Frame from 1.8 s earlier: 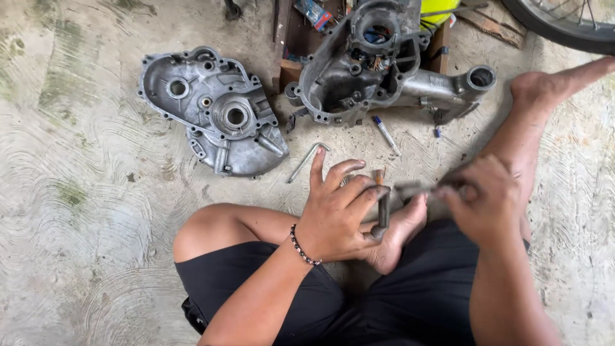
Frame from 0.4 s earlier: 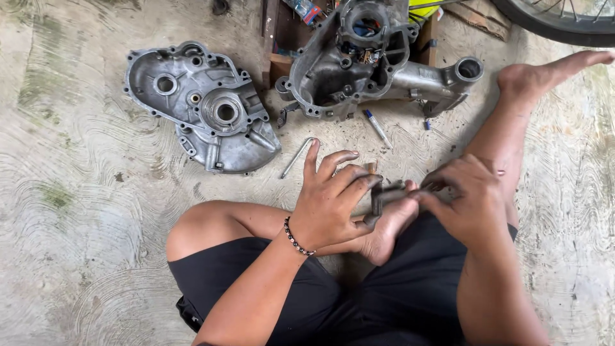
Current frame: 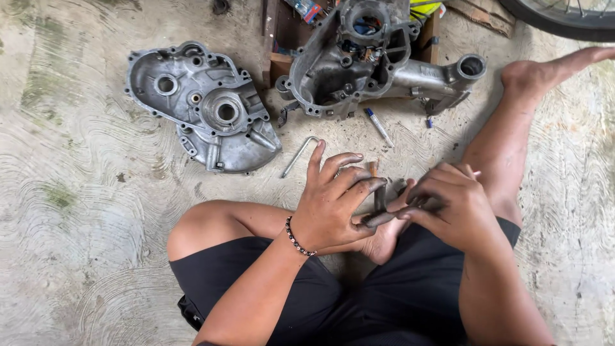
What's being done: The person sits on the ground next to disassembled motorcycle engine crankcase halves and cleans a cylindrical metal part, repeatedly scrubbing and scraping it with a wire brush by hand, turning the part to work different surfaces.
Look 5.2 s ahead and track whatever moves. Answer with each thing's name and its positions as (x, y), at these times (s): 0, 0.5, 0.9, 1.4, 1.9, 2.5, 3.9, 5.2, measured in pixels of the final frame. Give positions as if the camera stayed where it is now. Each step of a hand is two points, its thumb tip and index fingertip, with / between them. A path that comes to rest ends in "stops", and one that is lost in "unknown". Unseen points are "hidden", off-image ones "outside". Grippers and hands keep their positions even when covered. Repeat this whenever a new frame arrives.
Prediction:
red-handled small brush: (421, 205) (417, 204) (432, 182) (436, 185) (431, 185) (422, 200) (430, 188) (435, 184)
left hand: (383, 215)/(378, 183) (383, 218)/(382, 187) (382, 225)/(379, 190) (381, 222)/(379, 185) (383, 218)/(378, 189) (386, 223)/(378, 187) (384, 228)/(378, 187) (387, 240)/(382, 187)

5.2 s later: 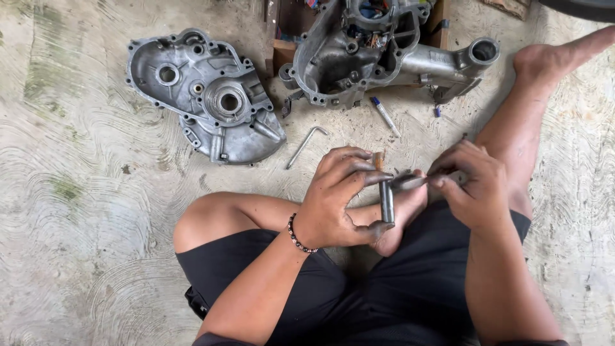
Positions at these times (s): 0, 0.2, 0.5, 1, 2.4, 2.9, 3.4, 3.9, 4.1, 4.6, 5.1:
cylindrical steel pin: (386, 202) (384, 199) (386, 196) (378, 195) (365, 161) (354, 150) (388, 172) (385, 174) (386, 175) (384, 167) (384, 170)
red-handled small brush: (442, 176) (426, 201) (445, 174) (427, 191) (395, 178) (402, 167) (412, 163) (408, 157) (407, 158) (414, 153) (403, 171)
left hand: (392, 234)/(387, 180) (391, 225)/(385, 182) (396, 218)/(393, 192) (392, 210)/(382, 180) (374, 179)/(356, 139) (366, 167)/(340, 133) (396, 194)/(387, 155) (392, 190)/(385, 157) (392, 190)/(386, 156) (390, 182)/(381, 152) (391, 182)/(383, 152)
right hand: (425, 195)/(427, 191) (417, 199)/(424, 191) (419, 197)/(438, 182) (410, 195)/(433, 183) (394, 178)/(409, 163) (404, 173)/(399, 162) (426, 159)/(416, 159) (417, 154)/(411, 156) stops

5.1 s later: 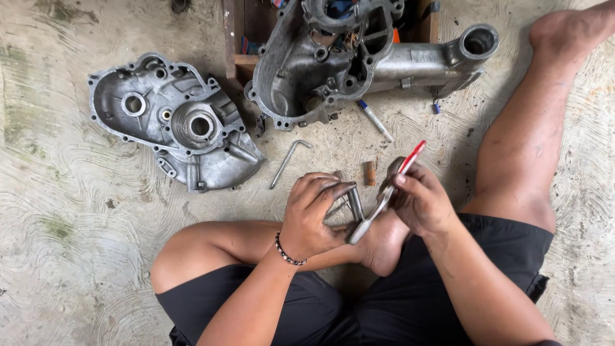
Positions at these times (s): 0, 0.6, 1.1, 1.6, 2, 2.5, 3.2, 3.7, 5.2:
cylindrical steel pin: (356, 205) (356, 202) (356, 204) (356, 201) (354, 201) (352, 202) (353, 212) (227, 155) (296, 204)
red-handled small brush: (389, 190) (390, 184) (392, 189) (390, 185) (404, 165) (405, 162) (429, 146) (334, 215) (359, 195)
left hand: (365, 219)/(353, 184) (367, 221)/(357, 185) (361, 217)/(354, 183) (365, 224)/(352, 183) (361, 218)/(351, 184) (355, 219)/(348, 184) (357, 235)/(346, 191) (234, 178)/(218, 144) (302, 232)/(299, 180)
right hand: (404, 169)/(399, 171) (402, 170)/(395, 169) (404, 169)/(399, 168) (402, 168)/(397, 167) (411, 163)/(404, 163) (411, 163)/(406, 164) (440, 146)/(437, 147) (333, 238)/(317, 195) (357, 207)/(358, 198)

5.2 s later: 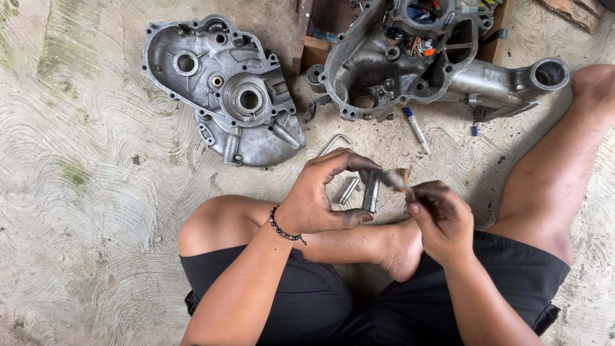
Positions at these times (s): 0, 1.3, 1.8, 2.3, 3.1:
cylindrical steel pin: (371, 191) (388, 204) (385, 194) (378, 197) (373, 193)
red-handled small brush: (411, 196) (412, 236) (406, 220) (398, 210) (389, 208)
left hand: (376, 219)/(376, 168) (386, 212)/(387, 184) (387, 208)/(386, 178) (381, 202)/(384, 176) (375, 201)/(375, 176)
right hand: (408, 208)/(410, 199) (411, 232)/(413, 222) (405, 220)/(406, 210) (394, 215)/(398, 208) (386, 222)/(393, 217)

